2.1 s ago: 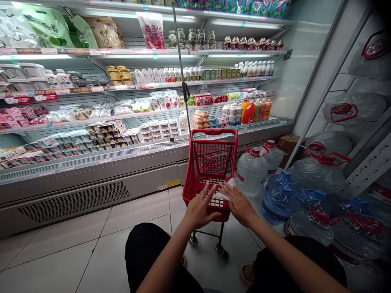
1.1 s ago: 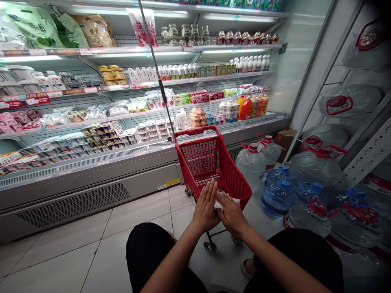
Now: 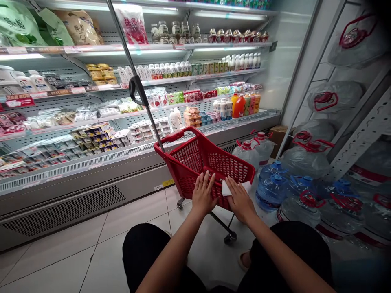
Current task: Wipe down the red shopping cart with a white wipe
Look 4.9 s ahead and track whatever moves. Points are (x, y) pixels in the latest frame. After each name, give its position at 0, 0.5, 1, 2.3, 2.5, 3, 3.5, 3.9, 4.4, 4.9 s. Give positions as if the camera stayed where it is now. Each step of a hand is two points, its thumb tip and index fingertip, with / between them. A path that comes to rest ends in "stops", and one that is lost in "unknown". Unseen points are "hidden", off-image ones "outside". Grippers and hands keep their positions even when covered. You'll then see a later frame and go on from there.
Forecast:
red shopping cart: (206, 169) (208, 173) (212, 174) (219, 175) (221, 174) (221, 175) (218, 174) (211, 174) (206, 172) (205, 172)
white wipe: (233, 188) (244, 189) (230, 182) (205, 176) (209, 176) (220, 177) (231, 178) (221, 179) (222, 182) (241, 193)
left hand: (217, 198)/(215, 175) (203, 186)/(203, 166) (199, 186)/(204, 168) (201, 187)/(206, 162) (200, 185)/(207, 162) (202, 184)/(207, 161) (205, 186)/(204, 168) (204, 190)/(205, 171) (203, 188)/(201, 169) (200, 177)/(194, 164)
right hand: (230, 194)/(226, 179) (248, 194)/(247, 179) (235, 187)/(229, 172) (205, 178)/(200, 165) (191, 179)/(184, 165) (199, 177)/(193, 166) (232, 182)/(227, 170) (225, 183)/(220, 172) (223, 185)/(218, 175) (241, 198)/(235, 183)

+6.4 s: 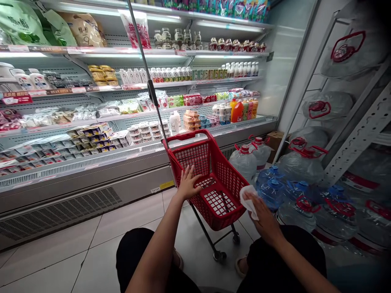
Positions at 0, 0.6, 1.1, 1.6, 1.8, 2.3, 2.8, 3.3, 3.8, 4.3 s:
white wipe: (249, 200) (244, 201) (221, 209) (235, 210) (222, 219) (208, 211) (227, 176) (231, 170) (227, 177) (210, 188)
left hand: (200, 187)/(202, 175) (196, 180)/(198, 168) (214, 196)/(212, 183) (205, 200)/(202, 183) (194, 194)/(189, 180) (194, 194)/(189, 179) (192, 195)/(186, 181) (197, 197)/(188, 180) (192, 200)/(191, 187) (198, 203)/(194, 186)
right hand: (251, 213)/(246, 197) (246, 213)/(238, 197) (226, 218)/(212, 202) (234, 219)/(224, 204) (229, 226)/(215, 215) (215, 218)/(201, 207) (230, 188)/(220, 176) (232, 179)/(223, 168) (233, 183)/(222, 172) (216, 194)/(205, 183)

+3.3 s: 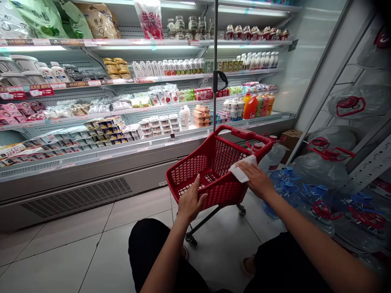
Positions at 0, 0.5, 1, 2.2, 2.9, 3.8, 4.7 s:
white wipe: (243, 168) (238, 175) (220, 185) (209, 190) (211, 197) (236, 193) (239, 201)
left hand: (206, 194)/(198, 176) (200, 196)/(200, 183) (207, 200)/(204, 182) (205, 203)/(196, 181) (210, 208)/(199, 183) (225, 210)/(217, 183) (219, 207)/(212, 186)
right hand: (243, 177)/(234, 165) (244, 182)/(233, 170) (226, 192)/(214, 180) (199, 199)/(192, 188) (205, 205)/(196, 193) (236, 202)/(229, 188) (240, 207)/(236, 190)

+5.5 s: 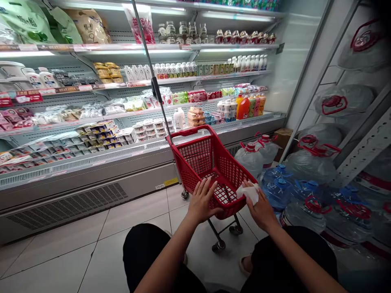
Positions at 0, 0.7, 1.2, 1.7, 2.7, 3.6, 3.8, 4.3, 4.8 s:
white wipe: (248, 193) (249, 202) (253, 195) (251, 191) (248, 184) (247, 189) (242, 188) (260, 180) (243, 187)
left hand: (221, 210)/(217, 182) (215, 197)/(213, 177) (224, 204)/(222, 182) (238, 203)/(244, 194) (234, 181)/(238, 174) (241, 179)/(241, 179) (236, 177)/(239, 176) (219, 186)/(213, 180) (216, 189)/(215, 177)
right hand: (245, 199)/(243, 183) (246, 209)/(244, 192) (251, 204)/(246, 189) unknown

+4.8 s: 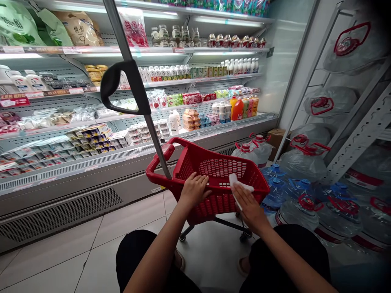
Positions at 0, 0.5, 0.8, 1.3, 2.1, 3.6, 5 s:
white wipe: (239, 188) (221, 184) (254, 186) (199, 187) (177, 180) (186, 179) (215, 183)
left hand: (212, 191)/(211, 179) (214, 189)/(214, 173) (196, 185)/(198, 167) (191, 184)/(195, 167) (178, 180)/(167, 164) (184, 180)/(176, 163) (195, 191)/(197, 174)
right hand: (239, 203)/(234, 188) (219, 198)/(217, 182) (250, 197)/(249, 182) (197, 192)/(192, 178) (180, 186)/(174, 173) (189, 188)/(183, 173) (215, 192)/(211, 178)

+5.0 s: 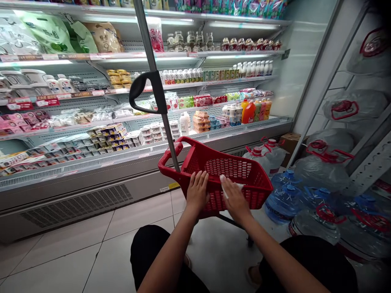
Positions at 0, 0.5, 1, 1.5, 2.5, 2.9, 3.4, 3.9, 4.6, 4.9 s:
red shopping cart: (217, 177) (215, 177) (218, 179) (220, 176) (221, 187) (217, 190) (215, 186) (217, 182) stops
white wipe: (228, 185) (259, 191) (234, 190) (256, 208) (245, 223) (238, 230) (230, 214) (240, 174) (239, 175) (237, 198)
left hand: (207, 191)/(210, 174) (208, 191)/(209, 173) (222, 192)/(220, 178) (228, 184)/(216, 173) (244, 226)/(234, 200) (217, 217)/(209, 194) (206, 212)/(200, 191) (237, 216)/(227, 191) (239, 213)/(230, 189) (236, 211)/(228, 188)
right hand: (227, 194)/(224, 179) (259, 197)/(255, 182) (228, 203)/(223, 187) (257, 213)/(253, 196) (261, 250)/(243, 232) (259, 254)/(235, 239) (247, 232)/(227, 218) (252, 187)/(238, 176) (251, 185)/(237, 175) (247, 211)/(232, 197)

